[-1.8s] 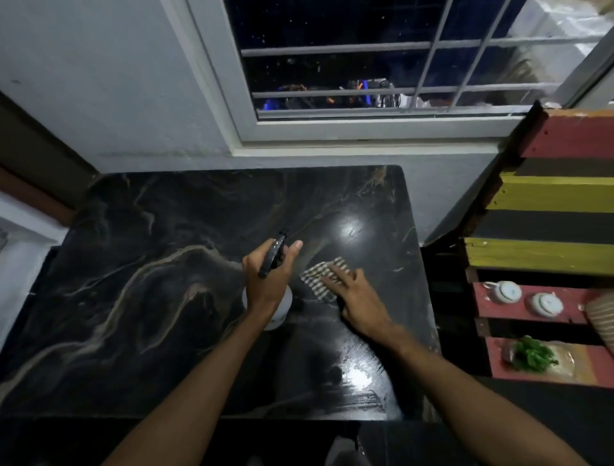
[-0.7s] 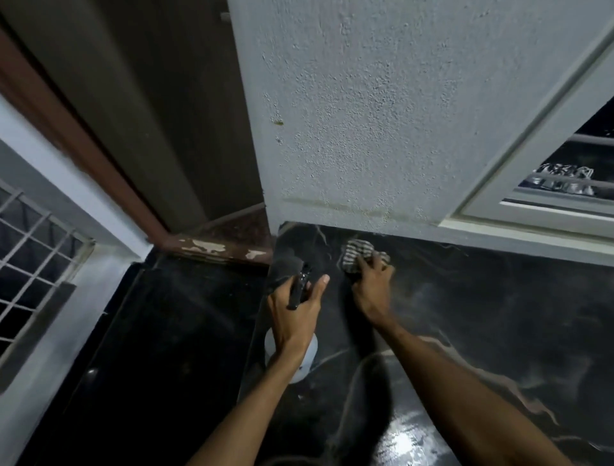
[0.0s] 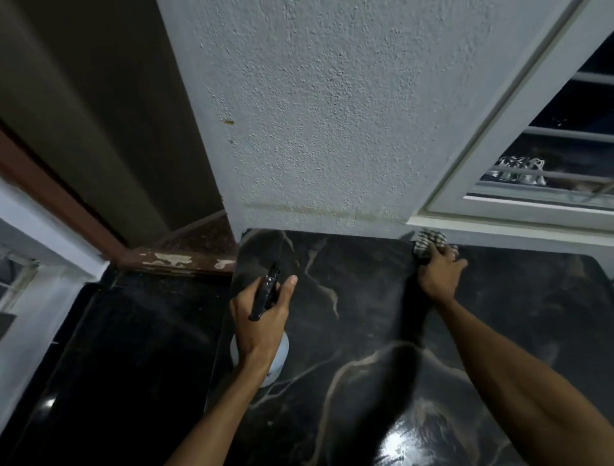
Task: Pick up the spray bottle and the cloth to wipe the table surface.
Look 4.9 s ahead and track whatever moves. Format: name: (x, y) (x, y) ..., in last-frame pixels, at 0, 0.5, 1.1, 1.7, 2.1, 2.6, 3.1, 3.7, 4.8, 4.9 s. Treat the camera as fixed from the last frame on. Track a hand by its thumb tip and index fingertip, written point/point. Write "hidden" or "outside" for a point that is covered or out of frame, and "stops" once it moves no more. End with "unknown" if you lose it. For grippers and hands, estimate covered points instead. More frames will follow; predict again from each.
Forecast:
white spray bottle with black nozzle: (262, 327) (313, 411) outside outside outside outside outside outside outside outside
checkered cloth: (433, 245) (384, 306) (310, 341) (207, 365) (246, 422) outside outside outside outside outside
left hand: (292, 279)/(281, 303) (340, 343)/(328, 380) (265, 455)/outside (166, 442)/outside outside outside outside outside outside outside
right hand: (426, 270)/(430, 253) (395, 338)/(381, 302) (334, 366)/(309, 338) (240, 385)/(207, 363) (273, 454)/(243, 416) outside outside outside outside outside

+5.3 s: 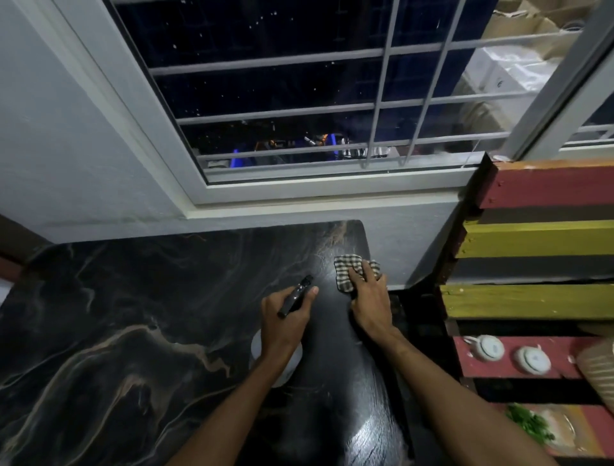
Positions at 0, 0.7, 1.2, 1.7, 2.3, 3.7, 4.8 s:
white spray bottle with black nozzle: (284, 331) (261, 318) (214, 443) outside outside outside outside
checkered cloth: (355, 272) (346, 245) (367, 366) (226, 375) outside (335, 443) outside
left hand: (313, 290)/(299, 313) (290, 279)/(272, 304) (257, 386)/(236, 416) outside outside outside outside
right hand: (363, 300)/(353, 269) (358, 269)/(345, 243) (365, 425)/(357, 372) (213, 418)/(208, 377) outside outside/(334, 462) outside

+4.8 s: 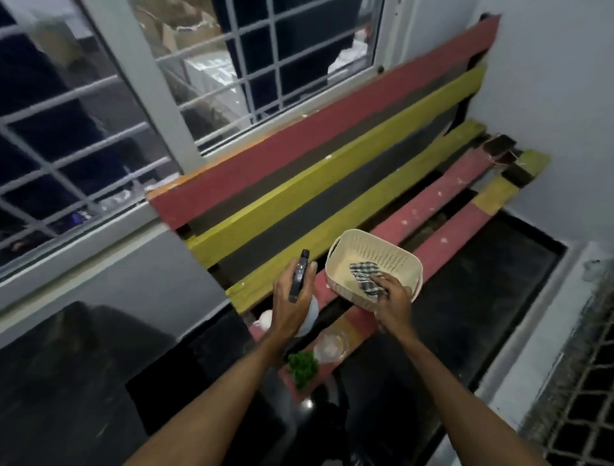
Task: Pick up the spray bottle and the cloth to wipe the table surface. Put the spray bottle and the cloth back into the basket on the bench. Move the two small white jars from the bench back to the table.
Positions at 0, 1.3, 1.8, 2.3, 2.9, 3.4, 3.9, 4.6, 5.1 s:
white spray bottle with black nozzle: (299, 295) (349, 270) stops
checkered cloth: (366, 278) (379, 277) (380, 282) stops
small white jar with handle: (266, 320) (266, 320) (266, 320) (270, 320) (127, 398) outside outside outside outside
small white jar with handle: (300, 307) (300, 307) (300, 307) (300, 307) (183, 345) outside outside outside outside
left hand: (310, 261)/(307, 279) (343, 274)/(351, 251) (268, 318)/(259, 297) (279, 324)/(265, 311) (138, 415)/(125, 378) outside outside outside outside
right hand: (379, 297)/(370, 280) (384, 283)/(380, 273) (304, 314)/(311, 300) (293, 316)/(304, 295) (172, 368)/(179, 336) outside outside outside outside

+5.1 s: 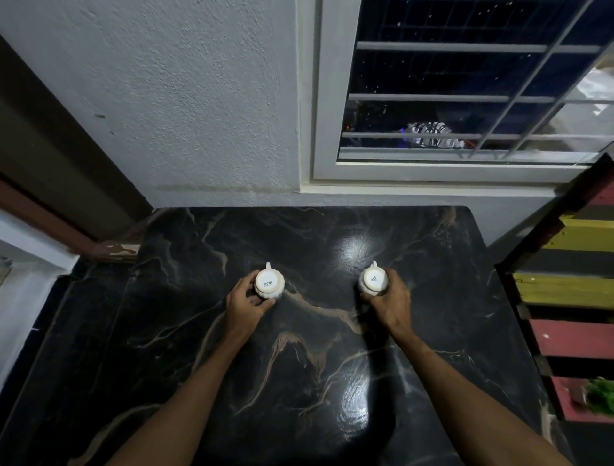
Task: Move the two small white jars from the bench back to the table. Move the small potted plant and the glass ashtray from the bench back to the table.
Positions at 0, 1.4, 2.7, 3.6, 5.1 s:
small green potted plant: (599, 396) (599, 396) (607, 398) (579, 355) (326, 246)
clear glass ashtray: outside outside outside (613, 379) (333, 361)
left hand: (273, 305)/(261, 275) (302, 312)/(277, 273) outside/(603, 380) (590, 375)/(585, 341) (331, 269)/(316, 239)
right hand: (359, 292)/(374, 274) (384, 318)/(415, 290) outside outside (352, 371)/(351, 357)

